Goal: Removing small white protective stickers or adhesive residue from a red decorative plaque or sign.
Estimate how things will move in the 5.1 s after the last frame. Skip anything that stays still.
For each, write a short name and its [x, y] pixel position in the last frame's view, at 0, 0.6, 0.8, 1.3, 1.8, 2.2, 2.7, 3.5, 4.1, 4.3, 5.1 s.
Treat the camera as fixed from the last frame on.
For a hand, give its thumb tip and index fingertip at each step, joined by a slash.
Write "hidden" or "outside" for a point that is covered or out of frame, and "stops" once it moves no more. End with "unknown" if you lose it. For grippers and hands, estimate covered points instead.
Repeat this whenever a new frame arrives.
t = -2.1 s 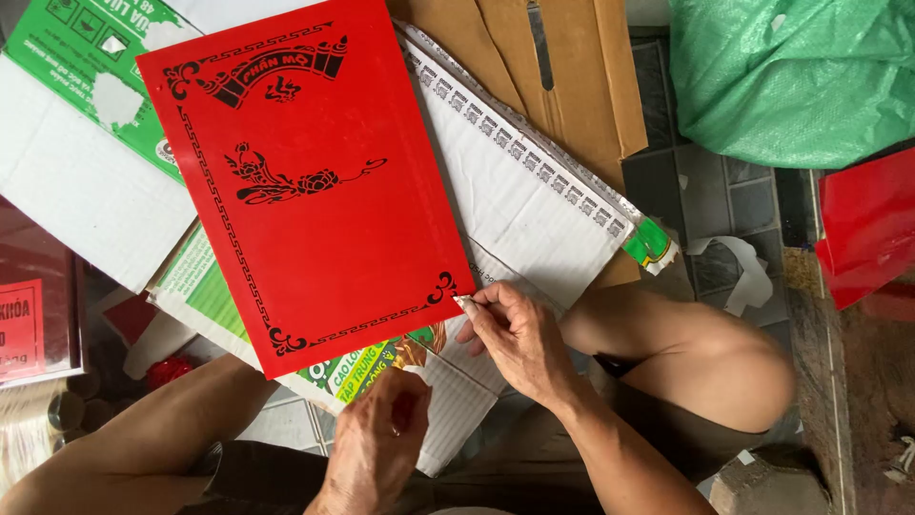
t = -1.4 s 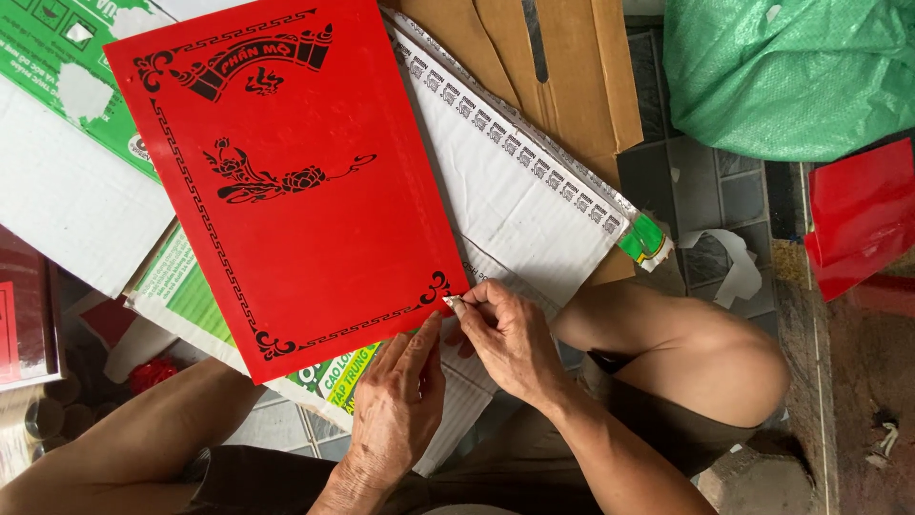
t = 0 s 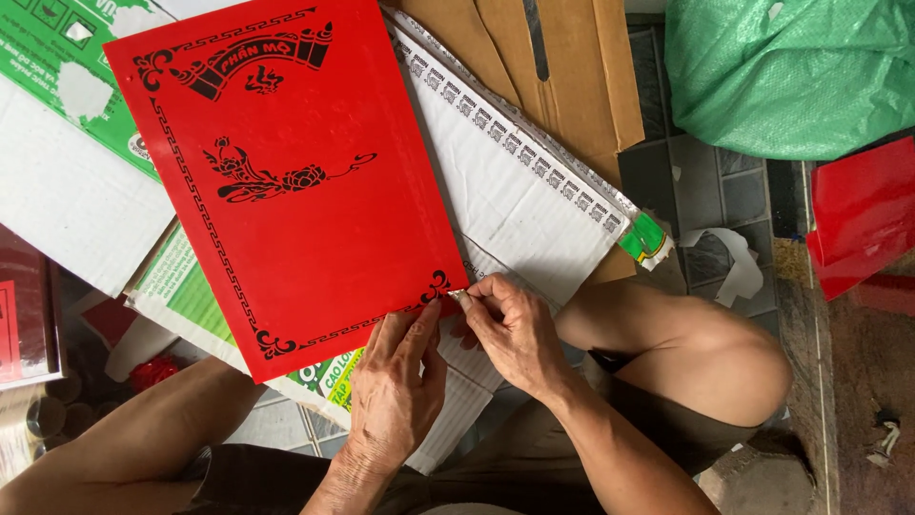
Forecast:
red plaque with black ornaments: [286, 182] [286, 182] [286, 182] [286, 182] [286, 182] [303, 226] [306, 241] [309, 223] stops
small metal blade: [457, 295] [459, 291] [456, 317] [506, 285] [508, 272] [484, 293] [450, 385] [425, 358] [426, 352] [429, 347] [448, 298]
crumpled wad of red film: [407, 371] [409, 365] [409, 363] hidden hidden hidden hidden hidden hidden [409, 385] [381, 332]
flattened white and green Milo carton: [279, 189] [279, 189] [279, 189] [279, 189] [279, 189] [301, 233] [315, 231] [301, 214] stops
left hand: [428, 344]/[432, 300] [435, 339]/[444, 291] [434, 345]/[433, 317] [422, 369]/[433, 301] [417, 409]/[417, 349] [232, 362]/[225, 321] [173, 355]/[194, 322] [392, 439]/[393, 387] [401, 414]/[405, 355] [398, 400]/[406, 350] [403, 324]/[395, 320]
right hand: [462, 300]/[465, 304] [462, 296]/[458, 302] [460, 321]/[455, 329] [506, 287]/[501, 284] [511, 276]/[504, 276] [492, 297]/[483, 295] [460, 392]/[449, 378] [428, 362]/[429, 363] [426, 359]/[423, 367] [433, 350]/[423, 357] [458, 297]/[453, 300]

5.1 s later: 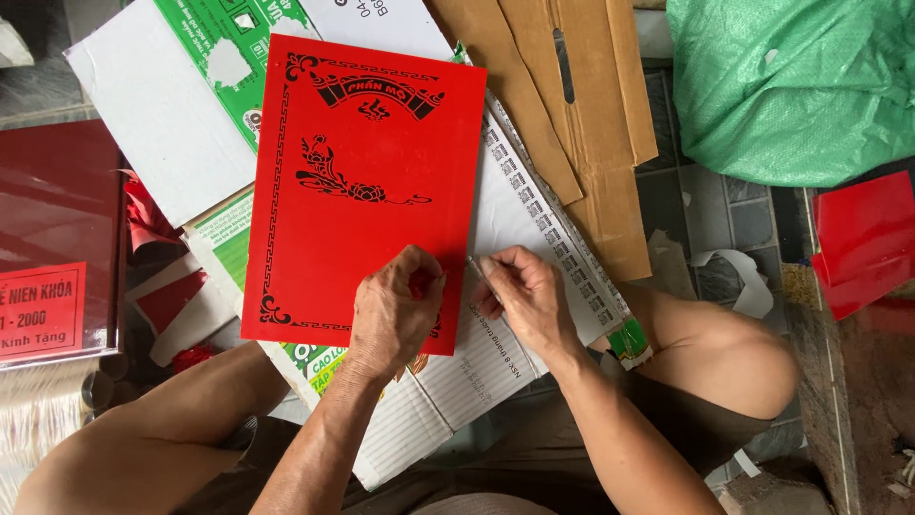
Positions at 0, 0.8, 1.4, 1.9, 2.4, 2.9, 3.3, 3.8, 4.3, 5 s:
small metal blade: [478, 265] [491, 248] [490, 245] [491, 243] [491, 241] [472, 213] [497, 199] [466, 240] stops
crumpled wad of red film: [420, 283] [423, 235] [420, 206] [427, 204] [428, 208] [429, 211] [415, 187] [411, 309] hidden hidden
left hand: [440, 277]/[433, 274] [455, 233]/[446, 236] [455, 193]/[445, 199] [442, 199]/[436, 183] [435, 247]/[434, 251] [447, 211]/[440, 211] [448, 182]/[438, 193] [436, 296]/[427, 284] [444, 276]/[450, 235] [437, 269]/[438, 238]
right hand: [487, 263]/[481, 269] [497, 242]/[493, 257] [495, 241]/[490, 254] [495, 239]/[491, 255] [496, 236]/[491, 251] [482, 214]/[472, 220] [508, 201]/[501, 208] [467, 241]/[472, 250] stops

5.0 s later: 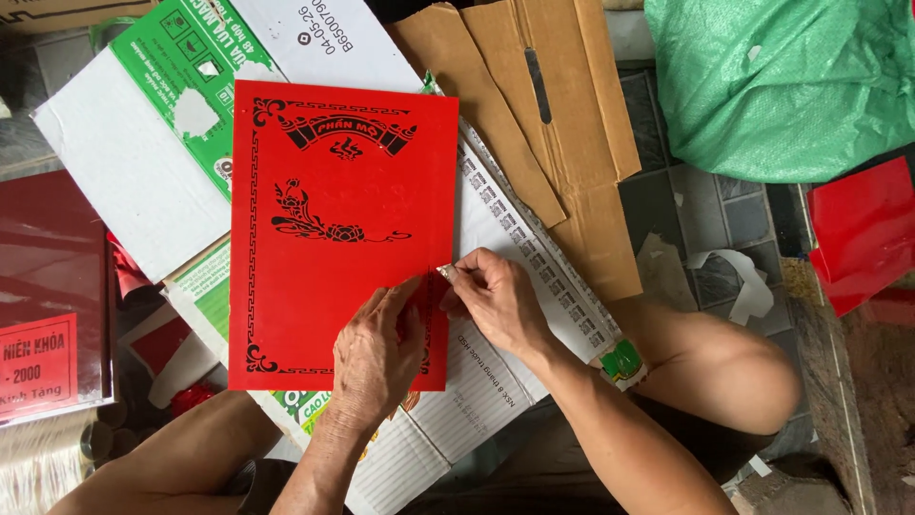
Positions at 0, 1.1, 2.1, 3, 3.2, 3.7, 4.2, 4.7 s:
small metal blade: [446, 270] [444, 248] [448, 241] [427, 193] [432, 184] [436, 217] [427, 178] [426, 169]
crumpled wad of red film: hidden [402, 276] [382, 194] hidden hidden [397, 169] [370, 151] [375, 130]
left hand: [415, 308]/[414, 275] [415, 278]/[422, 246] [416, 191]/[408, 193] [429, 216]/[426, 198] [427, 195]/[422, 189] [422, 170]/[417, 170] [397, 142]/[399, 151] [403, 122]/[406, 134]
right hand: [450, 272]/[450, 281] [449, 244]/[443, 260] [458, 242]/[455, 249] [430, 193]/[430, 195] [439, 183]/[437, 182] [437, 214]/[440, 208] [425, 178]/[427, 174] [426, 169]/[425, 162]

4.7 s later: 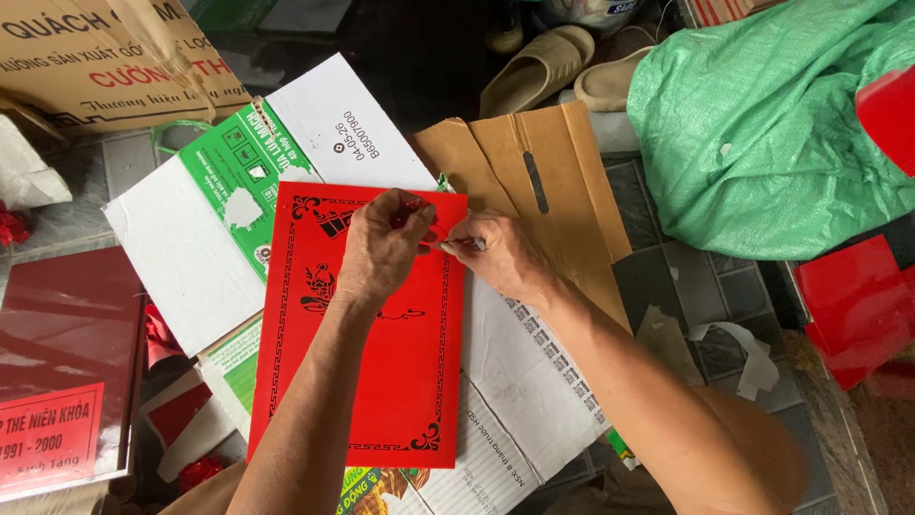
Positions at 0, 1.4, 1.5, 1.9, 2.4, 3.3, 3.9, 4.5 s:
red plaque with black ornaments: [365, 319] [365, 319] [365, 319] [365, 319] [357, 317] [362, 327] [389, 342] [389, 345]
small metal blade: [446, 246] [506, 255] [508, 258] [501, 249] [431, 182] [473, 194] [545, 298] [223, 330]
crumpled wad of red film: [405, 215] hidden hidden [299, 500] [338, 508] [318, 506] [260, 445] hidden
left hand: [429, 208]/[430, 217] [438, 193]/[442, 204] [428, 193]/[434, 204] [325, 483]/[329, 446] [338, 492]/[344, 464] [308, 488]/[321, 449] [255, 431]/[272, 399] [227, 397]/[249, 390]
right hand: [447, 246]/[445, 240] [508, 259]/[501, 255] [510, 263]/[503, 259] [507, 256]/[504, 256] [439, 179]/[443, 183] [473, 191]/[481, 195] [550, 305]/[558, 299] [223, 331]/[234, 332]

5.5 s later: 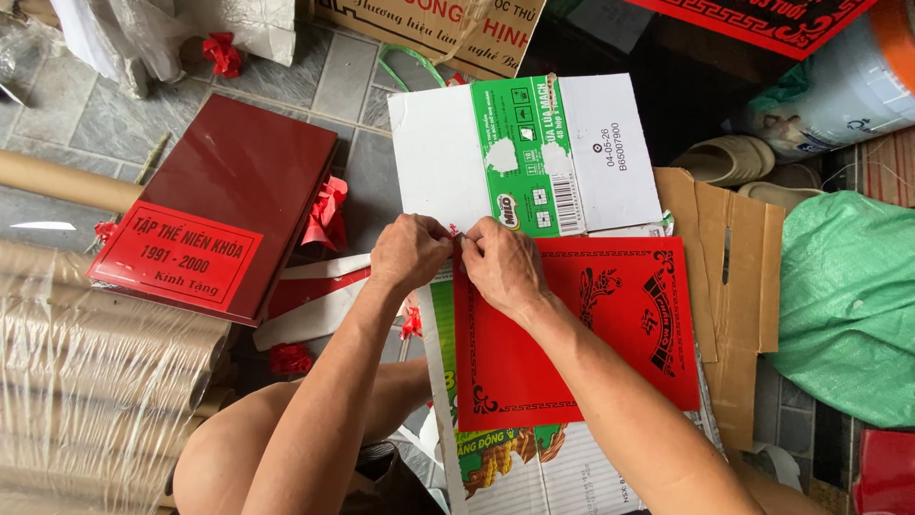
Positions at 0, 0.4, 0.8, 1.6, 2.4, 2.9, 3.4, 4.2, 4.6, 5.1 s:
small metal blade: [462, 236] [461, 271] [461, 307] outside [623, 369] [637, 387] stops
crumpled wad of red film: hidden hidden hidden [359, 435] outside [604, 372] hidden hidden hidden hidden
left hand: [445, 243]/[445, 241] [443, 239]/[442, 241] [445, 238]/[448, 243] [363, 414]/[368, 400] outside [620, 378]/[612, 355] [615, 367]/[635, 352] [672, 429]/[655, 350] outside/[684, 421] outside/[601, 434]
right hand: [466, 244]/[472, 246] [468, 243]/[471, 241] [465, 304]/[471, 304] outside [629, 374]/[634, 373] [592, 451]/[575, 441] [669, 369]/[630, 343] [713, 514]/[667, 406] outside/[653, 457] [793, 436]/[789, 463]

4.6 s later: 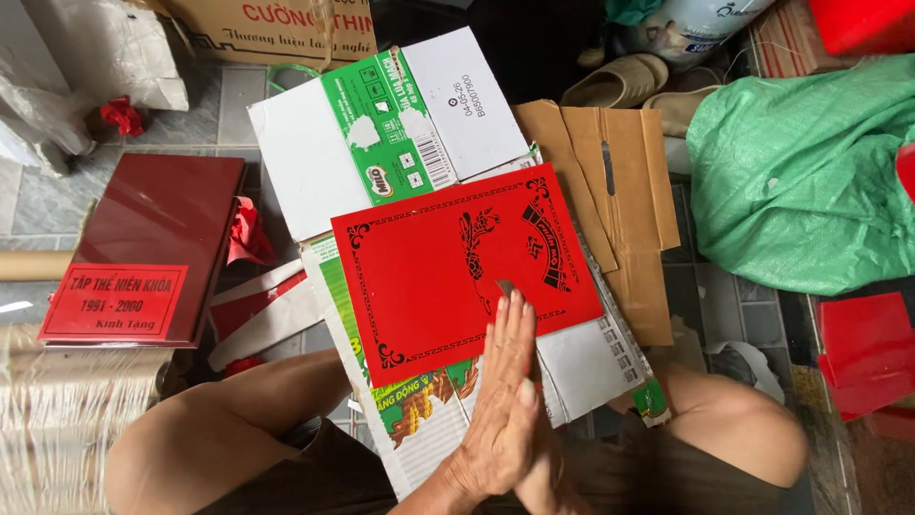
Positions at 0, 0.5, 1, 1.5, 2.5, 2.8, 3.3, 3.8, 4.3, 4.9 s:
red plaque with black ornaments: [466, 269] [466, 269] [466, 269] [466, 269] [475, 271] [456, 264] [448, 254] stops
small metal blade: [508, 288] [508, 288] [508, 288] [515, 293] [610, 286] [588, 319] [556, 347] [548, 354] stops
flattened white and green Milo carton: [440, 253] [440, 253] [440, 253] [440, 253] [452, 246] [452, 240] [446, 229] stops
left hand: [532, 386]/[524, 306] [495, 413]/[479, 343] [414, 426]/[390, 384] [400, 395]/[371, 360] [348, 311]/[333, 297] [323, 259]/[311, 248] [472, 394]/[468, 346] [523, 401]/[523, 354] [526, 398]/[526, 352] [519, 390]/[532, 341]
right hand: [539, 409]/[522, 349] [677, 304]/[683, 330] [736, 221]/[761, 210] [520, 305]/[530, 301] [609, 294]/[609, 303] [590, 325]/[578, 324] [554, 359]/[548, 353] [548, 364]/[547, 366] [547, 360]/[547, 363] [545, 358]/[539, 365]

